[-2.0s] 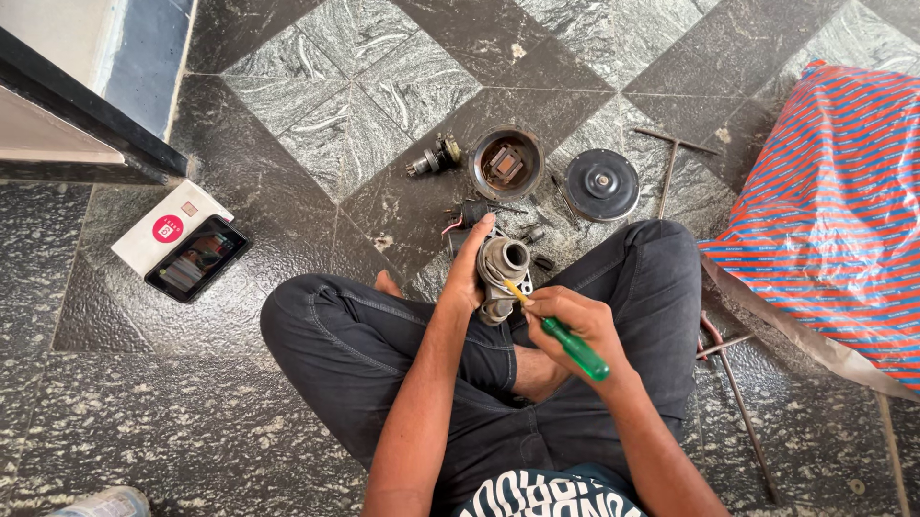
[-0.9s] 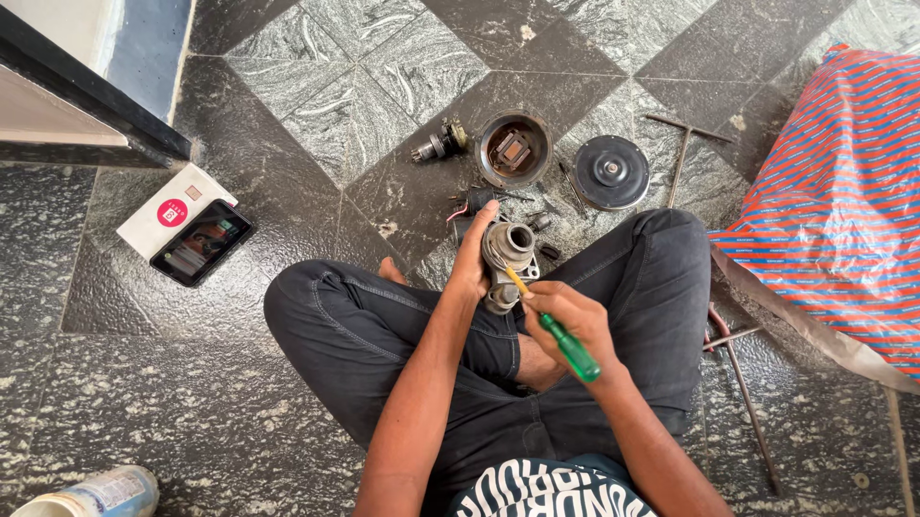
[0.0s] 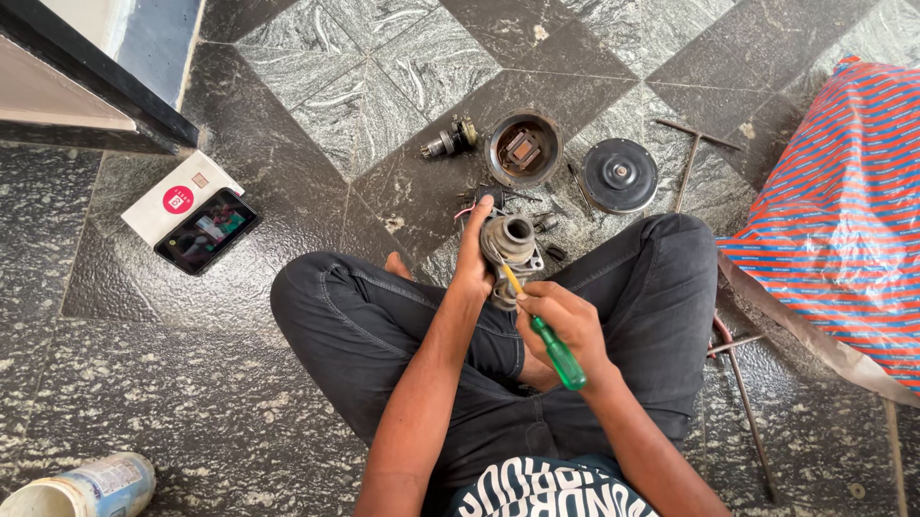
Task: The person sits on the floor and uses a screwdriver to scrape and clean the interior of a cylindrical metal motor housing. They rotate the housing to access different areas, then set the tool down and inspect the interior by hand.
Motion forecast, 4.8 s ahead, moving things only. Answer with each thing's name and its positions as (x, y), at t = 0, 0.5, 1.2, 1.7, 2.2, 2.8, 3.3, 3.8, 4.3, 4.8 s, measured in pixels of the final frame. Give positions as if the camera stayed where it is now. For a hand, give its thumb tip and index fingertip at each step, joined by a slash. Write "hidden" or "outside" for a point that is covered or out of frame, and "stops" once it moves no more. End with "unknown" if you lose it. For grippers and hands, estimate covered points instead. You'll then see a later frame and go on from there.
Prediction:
green-handled screwdriver: (539, 325) (551, 319) (541, 324) (552, 306) (536, 315) (553, 317) (548, 328) (550, 325) stops
left hand: (482, 199)/(506, 218) (485, 198)/(508, 217) (491, 198)/(511, 218) (488, 198)/(511, 221) (475, 196)/(491, 206) (486, 198)/(504, 218) (484, 198)/(505, 219) (481, 199)/(505, 221) (480, 199)/(504, 218) (477, 195)/(500, 214)
right hand: (519, 308)/(521, 300) (527, 305)/(534, 296) (522, 306)/(523, 300) (529, 293)/(535, 286) (511, 294)/(516, 291) (528, 310)/(533, 299) (527, 319)/(527, 306) (529, 314)/(533, 304) stops

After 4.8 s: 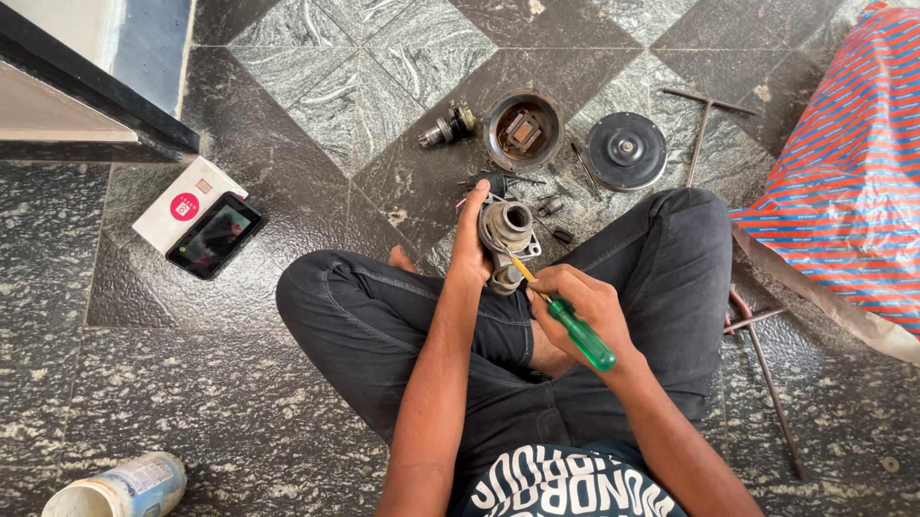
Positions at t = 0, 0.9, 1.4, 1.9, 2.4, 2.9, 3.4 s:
green-handled screwdriver: (556, 307) (579, 303) (605, 292) (627, 284) (625, 281) (623, 282) (651, 273)
right hand: (535, 297)/(537, 285) (545, 289)/(555, 281) (567, 282)/(576, 270) (582, 279)/(589, 270) (587, 278)/(591, 270) (585, 281)/(587, 272) (614, 267)/(616, 255)

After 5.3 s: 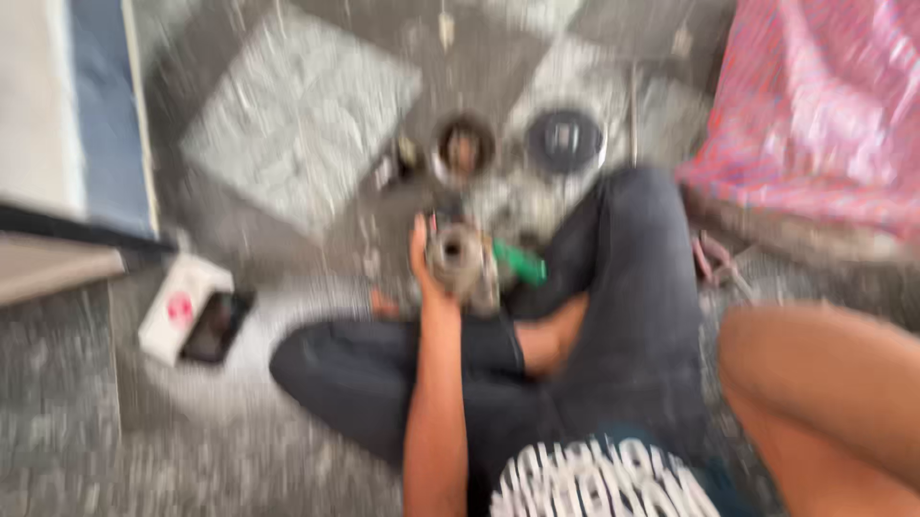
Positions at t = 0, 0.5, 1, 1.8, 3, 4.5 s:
grey metal motor housing: (461, 263) (467, 261) (475, 257) (483, 249) (485, 247) (456, 195)
green-handled screwdriver: (510, 256) (510, 256) (510, 256) (590, 242) (554, 300) (553, 199)
left hand: (415, 224)/(464, 221) (419, 223)/(471, 223) (429, 216)/(481, 215) (440, 210)/(483, 213) (448, 215)/(469, 215) (488, 201)/(467, 174)

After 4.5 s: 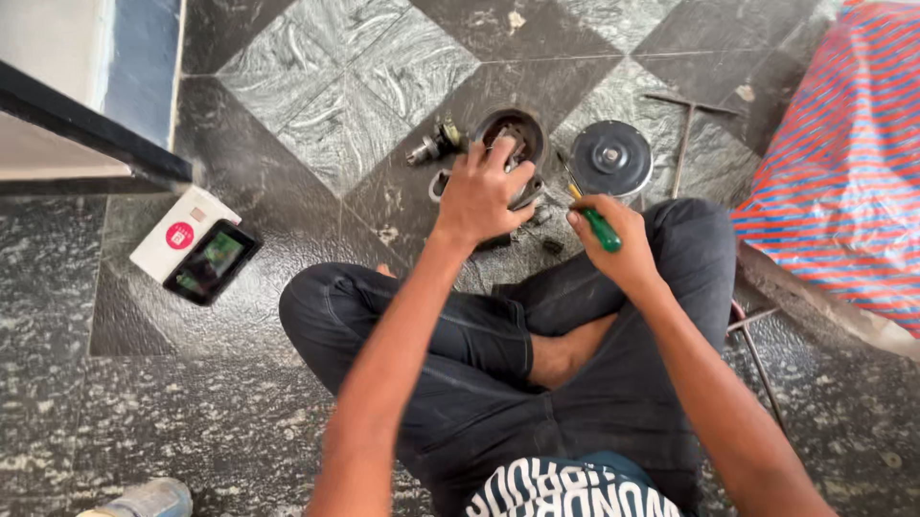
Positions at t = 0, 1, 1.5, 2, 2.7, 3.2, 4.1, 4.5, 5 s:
grey metal motor housing: (492, 187) (490, 189) (518, 222) (527, 225) (619, 217) (606, 224) (544, 244) (516, 264) (526, 269)
green-handled screwdriver: (589, 214) (557, 219) stops
left hand: (522, 200)/(509, 168) (510, 221)/(479, 153) (518, 251)/(522, 182) (527, 258)/(525, 188) (455, 212)/(446, 224) (467, 204)/(444, 232) (518, 245)/(524, 220) (510, 236)/(525, 238) (507, 231)/(529, 242)
right hand: (569, 215)/(576, 204) (566, 235)/(546, 220) (562, 231)/(551, 216) (545, 250)/(538, 196) (639, 218)/(609, 205) (624, 217)/(594, 214) (547, 275)/(575, 230) (564, 275)/(531, 263) (562, 249)/(526, 254)

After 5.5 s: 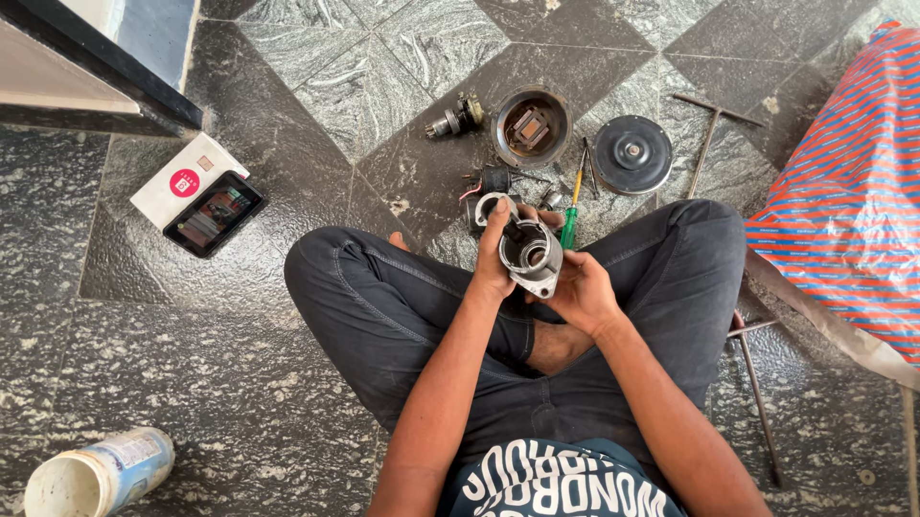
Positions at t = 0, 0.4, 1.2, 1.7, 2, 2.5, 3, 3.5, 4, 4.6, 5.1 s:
grey metal motor housing: (525, 248) (536, 252) (533, 252) (577, 239) (590, 258) (587, 252) (588, 266) (598, 254) (590, 249) (582, 254) (579, 244)
left hand: (499, 201)/(533, 218) (514, 199)/(552, 227) (509, 201)/(544, 223) (586, 273)/(561, 225) (606, 292)/(577, 235) (597, 302)/(569, 219) (584, 311)/(581, 223) (592, 292)/(572, 218) (597, 290)/(572, 217) (600, 293)/(573, 225) (594, 287)/(564, 220)
right hand: (567, 238)/(528, 240) (533, 257)/(528, 255) (535, 259)/(529, 245) (568, 253)/(568, 219) (579, 246)/(591, 220) (587, 246)/(587, 223) (568, 255)/(556, 242) (572, 250)/(580, 226) (562, 254)/(572, 227) (560, 260)/(565, 234) (560, 269)/(565, 235)

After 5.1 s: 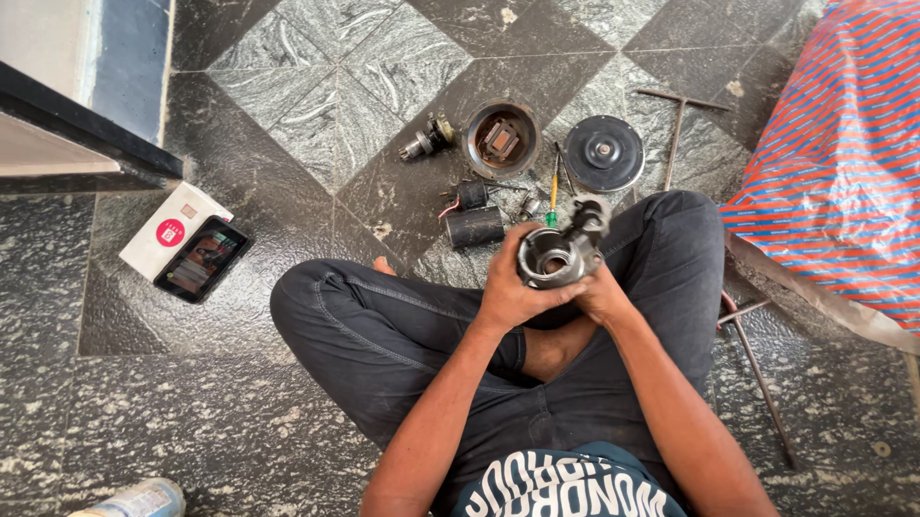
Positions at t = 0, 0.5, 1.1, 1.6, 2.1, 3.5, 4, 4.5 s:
right hand: (546, 275)/(547, 240) (546, 289)/(543, 242) (542, 269)/(537, 249) (542, 271)/(542, 248) (552, 261)/(547, 250) (544, 263)/(542, 253) (549, 259)/(559, 236) (558, 256)/(557, 240)

